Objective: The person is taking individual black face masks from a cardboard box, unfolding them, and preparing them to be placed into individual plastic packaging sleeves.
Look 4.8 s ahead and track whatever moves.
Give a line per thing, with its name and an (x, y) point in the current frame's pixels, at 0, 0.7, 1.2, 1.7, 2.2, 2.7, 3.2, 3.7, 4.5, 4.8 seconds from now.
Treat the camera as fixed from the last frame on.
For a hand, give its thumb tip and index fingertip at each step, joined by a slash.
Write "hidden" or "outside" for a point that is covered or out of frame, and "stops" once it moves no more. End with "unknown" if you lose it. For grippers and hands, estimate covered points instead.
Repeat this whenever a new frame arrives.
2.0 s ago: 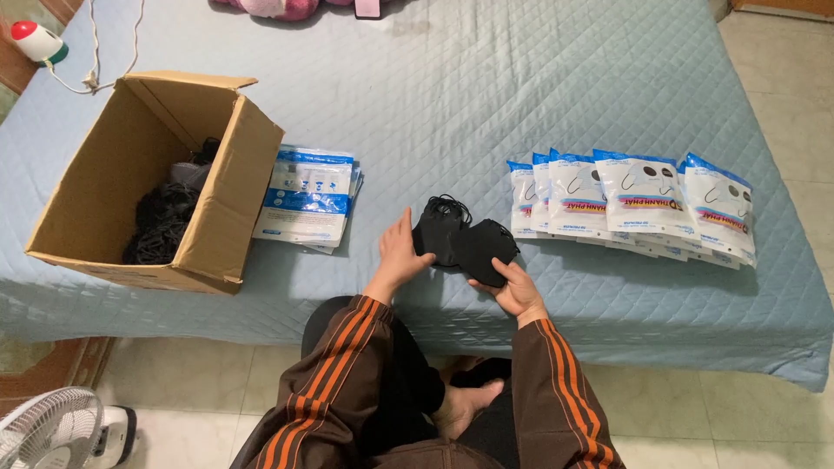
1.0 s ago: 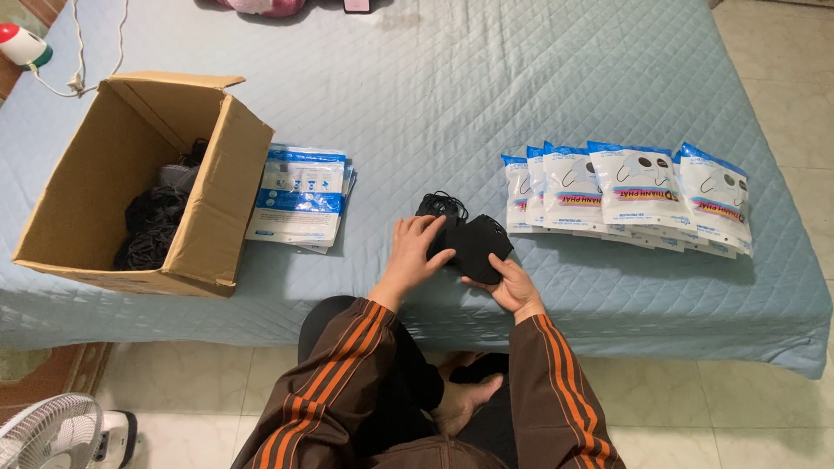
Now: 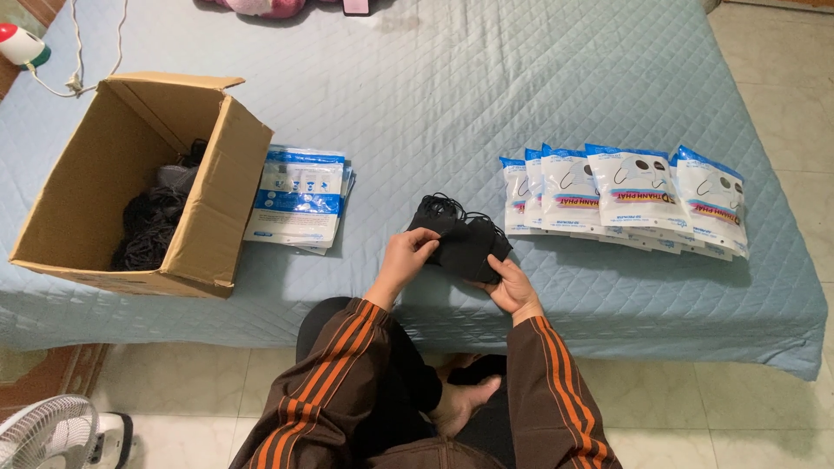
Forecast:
black face mask: (456, 246) (434, 232) (436, 231) hidden hidden hidden hidden hidden hidden hidden
left hand: (435, 245)/(438, 240) (406, 239)/(408, 231) (406, 240)/(399, 227) (431, 274)/(416, 214) (432, 272)/(416, 215) (427, 270)/(417, 213) (451, 255)/(448, 230) (446, 258)/(448, 242) (444, 254)/(449, 234) (435, 247)/(440, 240)
right hand: (493, 256)/(477, 249) (508, 251)/(505, 246) (503, 252)/(496, 252) (492, 257)/(478, 246) (490, 260)/(478, 247) (500, 256)/(484, 246) (489, 260)/(474, 257) (489, 263)/(473, 258) (489, 257)/(474, 254) (492, 256)/(477, 245)

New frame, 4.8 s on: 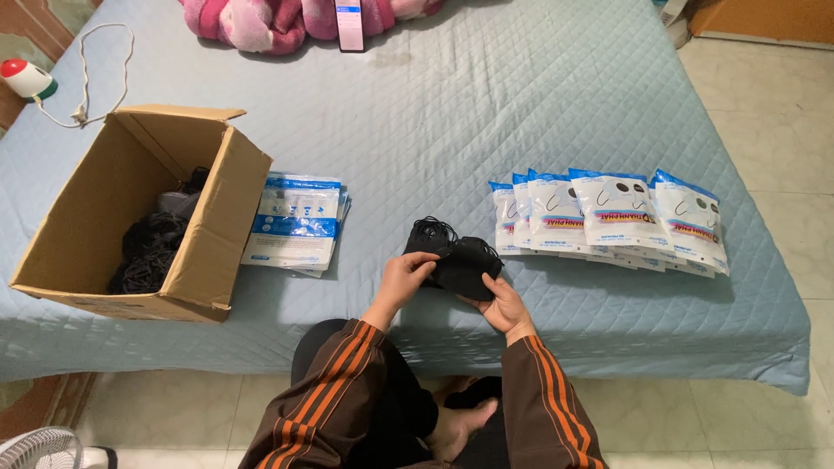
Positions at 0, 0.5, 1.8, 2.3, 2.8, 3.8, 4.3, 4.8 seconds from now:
small bunch of black masks: (473, 268) (491, 261) (465, 275) (474, 269) (471, 270) (471, 271) (492, 261) (493, 261)
black face mask: (459, 270) (430, 241) hidden hidden hidden hidden hidden hidden
black face mask: hidden hidden hidden hidden hidden (459, 270) (428, 236) (431, 255)
left hand: (431, 267)/(435, 260) (400, 249)/(402, 243) (425, 296)/(409, 239) (430, 295)/(407, 235) (443, 269)/(438, 250) (427, 269)/(433, 263) (399, 250)/(402, 243) (402, 268)/(403, 260)
right hand: (486, 275)/(471, 264) (505, 270)/(498, 257) (480, 282)/(468, 269) (487, 278)/(477, 264) (484, 280)/(474, 267) (484, 281)/(474, 268) (502, 273)/(498, 261) (504, 272)/(501, 262)

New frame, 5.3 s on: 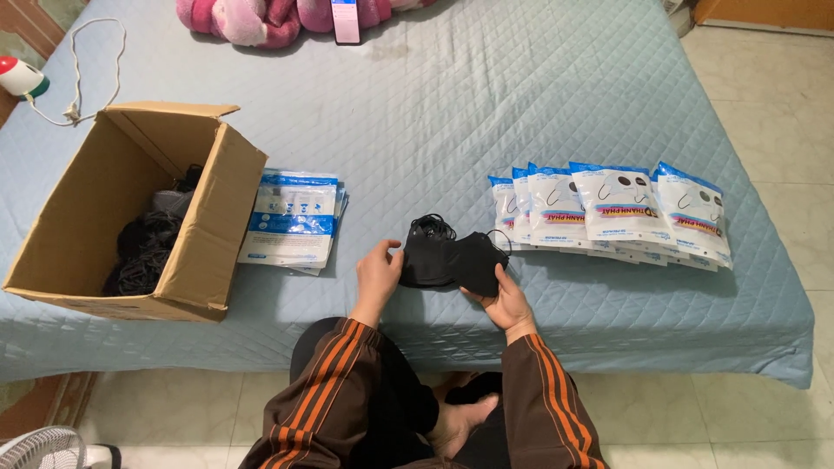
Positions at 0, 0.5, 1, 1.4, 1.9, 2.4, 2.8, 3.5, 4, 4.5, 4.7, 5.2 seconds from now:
black face mask: hidden hidden hidden (449, 255) (427, 244) (426, 253) hidden hidden hidden hidden hidden hidden
black face mask: hidden hidden hidden hidden hidden hidden hidden hidden (445, 255) (420, 226) (416, 216) (425, 251)
left hand: (397, 255)/(397, 246) (439, 269)/(437, 245) (436, 271)/(439, 252) (415, 252)/(418, 242) (396, 256)/(398, 246) (392, 257)/(388, 247) (432, 257)/(432, 246) (434, 265)/(435, 250) (411, 244)/(413, 237) (388, 233)/(382, 224) (392, 239)/(388, 227) (391, 262)/(398, 249)
right hand: (499, 262)/(479, 254) (485, 272)/(472, 261) (482, 272)/(471, 263) (488, 267)/(476, 258) (502, 263)/(499, 250) (491, 269)/(484, 257) (482, 271)/(474, 257) (473, 274)/(465, 259) (491, 260)/(473, 257) (498, 260)/(486, 253) (507, 260)/(497, 252) (496, 265)/(487, 256)

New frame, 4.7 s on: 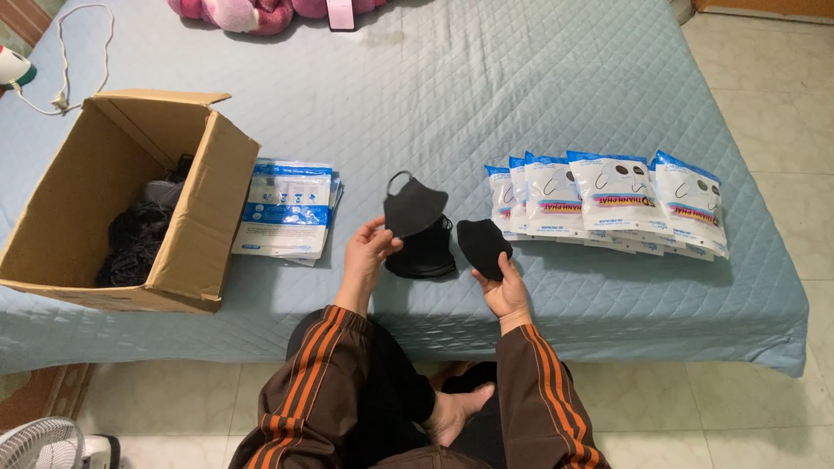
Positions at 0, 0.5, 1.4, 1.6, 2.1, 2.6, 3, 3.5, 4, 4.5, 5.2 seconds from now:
small bunch of black masks: (483, 248) (476, 253) (466, 255) (466, 255) (469, 254) (468, 255) (466, 256) (465, 260) (471, 255) (476, 251) (466, 259)
black face mask: (413, 208) (422, 244) hidden hidden hidden hidden hidden hidden hidden hidden hidden
black face mask: hidden hidden hidden hidden hidden hidden hidden (456, 261) (422, 220) (421, 245) hidden
left hand: (389, 232)/(384, 220) (388, 255)/(395, 242) (437, 259)/(434, 233) (439, 261)/(435, 232) (437, 255)/(429, 239) (441, 262)/(434, 234) (439, 259)/(439, 235) (429, 261)/(433, 249) (391, 235)/(394, 226) (389, 253)/(388, 244) (429, 255)/(429, 241)
right hand: (505, 253)/(495, 245) (494, 258)/(484, 249) (478, 263)/(472, 251) (478, 263)/(471, 251) (482, 263)/(475, 249) (480, 263)/(472, 251) (477, 263)/(471, 251) (478, 264)/(467, 257) (491, 259)/(482, 251) (496, 259)/(493, 254) (477, 265)/(473, 255)

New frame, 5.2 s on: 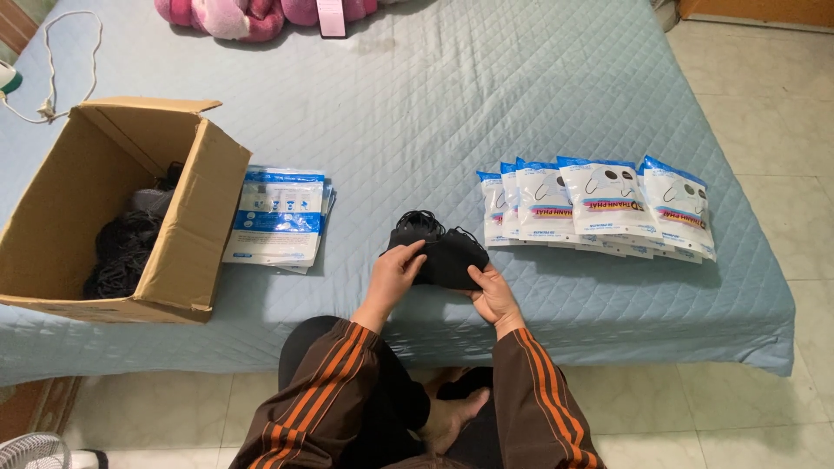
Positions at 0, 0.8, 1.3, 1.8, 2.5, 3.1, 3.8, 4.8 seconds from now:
thick stack of black masks: (414, 234) (414, 234) (414, 234) (414, 234) (414, 234) (414, 234) (414, 234) (404, 259)
black face mask: (447, 261) (410, 218) (416, 247) hidden hidden hidden hidden hidden
black face mask: hidden hidden hidden hidden (450, 264) (415, 222) (418, 243) hidden
left hand: (423, 257)/(423, 243) (380, 232)/(381, 226) (385, 257)/(385, 252) (417, 251)/(413, 235) (425, 264)/(429, 255) (386, 233)/(387, 224) (401, 243)/(398, 236) (415, 259)/(396, 249)
right hand: (471, 266)/(466, 256) (485, 258)/(479, 250) (486, 264)/(484, 253) (473, 270)/(474, 257) (471, 267)/(469, 258) (481, 261)/(480, 256) (481, 262)/(481, 268) (425, 267)/(445, 251)

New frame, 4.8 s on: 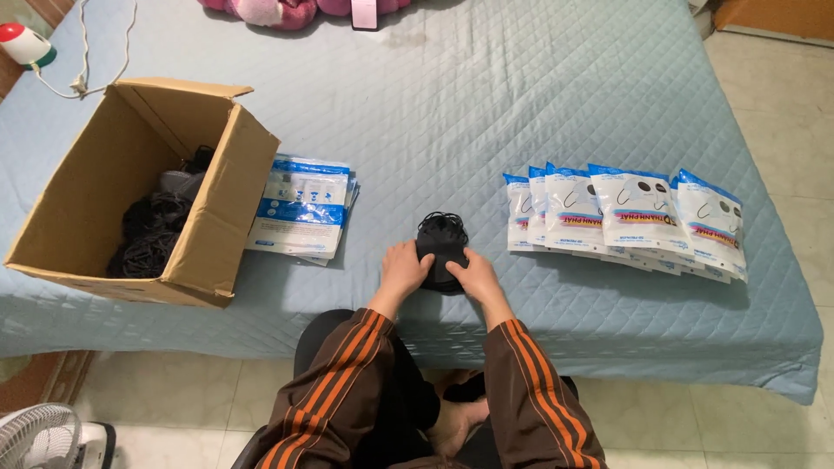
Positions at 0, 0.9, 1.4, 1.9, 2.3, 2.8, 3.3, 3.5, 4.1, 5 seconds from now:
thick stack of black masks: (442, 254) (436, 261) (329, 275) (353, 251) (354, 253) (371, 276) (408, 299) (422, 300) (434, 292) (444, 306)
blue and white plastic sleeve: (301, 207) (301, 207) (301, 207) (301, 207) (322, 203) (434, 173) (469, 224) (478, 224) (478, 227) (478, 254)
left hand: (433, 256)/(414, 245) (415, 239)/(401, 225) (457, 278)/(455, 246) (448, 264)/(438, 249) (451, 259)/(437, 249) (466, 270)/(462, 244) (445, 272)/(450, 249) (448, 271)/(446, 243) (454, 269)/(447, 240) (453, 267)/(453, 266)
right hand: (442, 264)/(462, 250) (456, 257)/(455, 257) (452, 260)/(451, 255) (319, 241)/(320, 226) (337, 241)/(342, 239) (460, 192)/(463, 187) (477, 249)/(482, 248) (481, 250)/(487, 251) (476, 253)/(482, 255) (457, 267)/(454, 250)

